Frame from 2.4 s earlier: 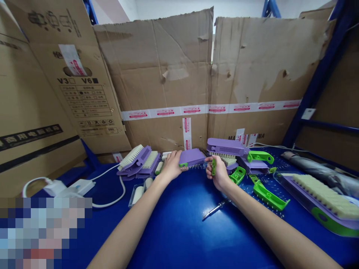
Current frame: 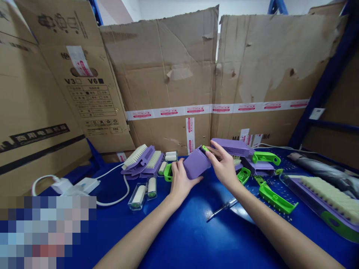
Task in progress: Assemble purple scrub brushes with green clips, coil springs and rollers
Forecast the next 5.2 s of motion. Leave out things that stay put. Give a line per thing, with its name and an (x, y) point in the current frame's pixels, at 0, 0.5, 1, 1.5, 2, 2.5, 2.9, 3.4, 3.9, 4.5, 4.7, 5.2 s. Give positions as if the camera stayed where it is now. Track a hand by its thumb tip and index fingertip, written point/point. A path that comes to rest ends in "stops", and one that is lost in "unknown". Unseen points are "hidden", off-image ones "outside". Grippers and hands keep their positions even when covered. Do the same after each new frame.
purple scrub brush body: (196, 164) (196, 167) (192, 166) (194, 165) (193, 164) (199, 162) (201, 162) (191, 163) (176, 155) (157, 144) (161, 146) (194, 164)
green clip with coil springs: (205, 149) (197, 152) (190, 153) (194, 153) (192, 152) (198, 150) (200, 149) (191, 151) hidden hidden hidden (192, 151)
left hand: (199, 177)/(185, 161) (204, 178)/(188, 162) (202, 178)/(187, 165) (200, 175)/(186, 161) (196, 173)/(183, 159) (196, 174)/(188, 158) (195, 176)/(189, 169) (194, 174)/(181, 155) unknown
right hand: (207, 153)/(210, 141) (202, 154)/(197, 150) (194, 158)/(189, 148) (198, 162)/(200, 145) (221, 152)/(223, 137) (203, 164)/(212, 142) (201, 166)/(208, 146) (201, 172)/(204, 149) (213, 169)/(209, 152) (209, 175)/(202, 164) (208, 176)/(201, 165) (209, 176)/(202, 167)

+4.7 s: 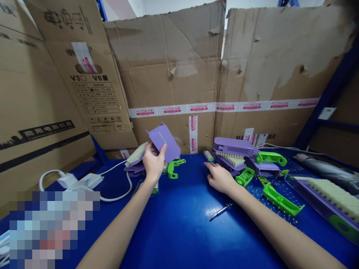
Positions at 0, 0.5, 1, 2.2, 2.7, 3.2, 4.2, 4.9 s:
purple scrub brush body: (164, 143) (197, 162) (199, 161) (204, 161) stops
green clip with coil springs: hidden (195, 150) (198, 150) (205, 149) stops
cream roller: (165, 166) (165, 166) (165, 166) hidden hidden hidden hidden (180, 159)
clear plastic roller cover: (165, 168) (165, 168) (165, 168) hidden hidden hidden hidden (180, 159)
green plastic handle: (173, 168) (173, 168) (173, 168) (174, 175) (177, 176) (163, 177) stops
left hand: (166, 145)/(160, 143) (196, 167)/(190, 159) (197, 170)/(189, 158) (167, 167)/(168, 167) (175, 165)/(172, 166) (175, 162)/(175, 158) (187, 174)/(185, 168) (178, 154)/(183, 156)
right hand: (211, 175)/(204, 163) (211, 174)/(205, 166) (202, 167)/(208, 148) (200, 168)/(215, 145) stops

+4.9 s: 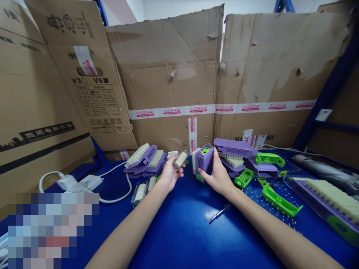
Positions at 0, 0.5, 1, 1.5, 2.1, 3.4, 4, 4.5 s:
purple scrub brush body: (204, 161) (204, 161) (204, 161) (201, 163) (196, 170) stops
green clip with coil springs: (205, 150) (205, 151) (205, 151) (201, 151) (197, 155) hidden hidden hidden
cream roller: (180, 160) (183, 162) (186, 163) (187, 145) (195, 148) stops
clear plastic roller cover: (180, 161) (184, 165) (186, 167) (182, 170) stops
left hand: (178, 156)/(182, 158) (181, 161)/(181, 157) (189, 167)/(187, 159) (188, 151)/(186, 144) (195, 151)/(195, 146) (196, 154)/(192, 148) (195, 156)/(191, 149) (194, 158)/(193, 151)
right hand: (200, 169)/(214, 147) (200, 169)/(214, 147) (200, 169)/(214, 146) (197, 171)/(212, 147) (194, 174)/(201, 154) (198, 168)/(203, 151) (192, 151)/(190, 146) (192, 152)/(189, 147)

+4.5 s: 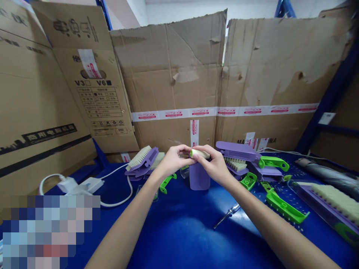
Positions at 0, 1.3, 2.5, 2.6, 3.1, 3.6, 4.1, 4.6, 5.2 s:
purple scrub brush body: (199, 176) (198, 179) (199, 172) (199, 172) (198, 172) (198, 172) (194, 169) stops
clear plastic roller cover: (185, 173) (185, 173) (185, 173) (185, 173) (185, 173) (183, 159) (181, 148) (184, 141) (191, 142)
left hand: (198, 161)/(196, 154) (196, 166)/(197, 159) (196, 166)/(197, 151) (196, 166)/(197, 148) (183, 148)/(185, 145) (186, 176)/(187, 174) (176, 156)/(178, 149) (178, 150)/(181, 138) (179, 148)/(190, 142)
right hand: (195, 155)/(192, 150) (194, 157)/(192, 155) (209, 158)/(208, 149) (208, 158)/(208, 147) (208, 158)/(213, 144) (194, 170)/(206, 146) (196, 168)/(204, 146) (201, 162)/(204, 147) (203, 149)/(204, 138)

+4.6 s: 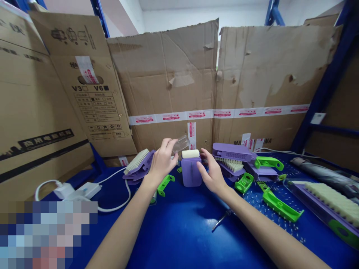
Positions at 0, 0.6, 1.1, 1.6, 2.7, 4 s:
clear plastic roller cover: (181, 143) (187, 145) (191, 148) (190, 154) (190, 155) (187, 152)
left hand: (175, 153)/(178, 140) (177, 151)/(187, 145) (177, 154)/(188, 145) (190, 168)/(187, 146) (189, 161)/(190, 150) (184, 156)/(179, 150)
right hand: (198, 164)/(201, 149) (199, 151)/(201, 140) (198, 148)/(199, 139) (197, 156)/(197, 146) (197, 163)/(196, 148) (197, 161)/(201, 148)

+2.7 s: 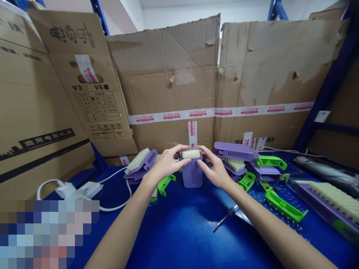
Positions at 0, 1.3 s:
left hand: (190, 161)/(191, 149) (185, 155)/(180, 149)

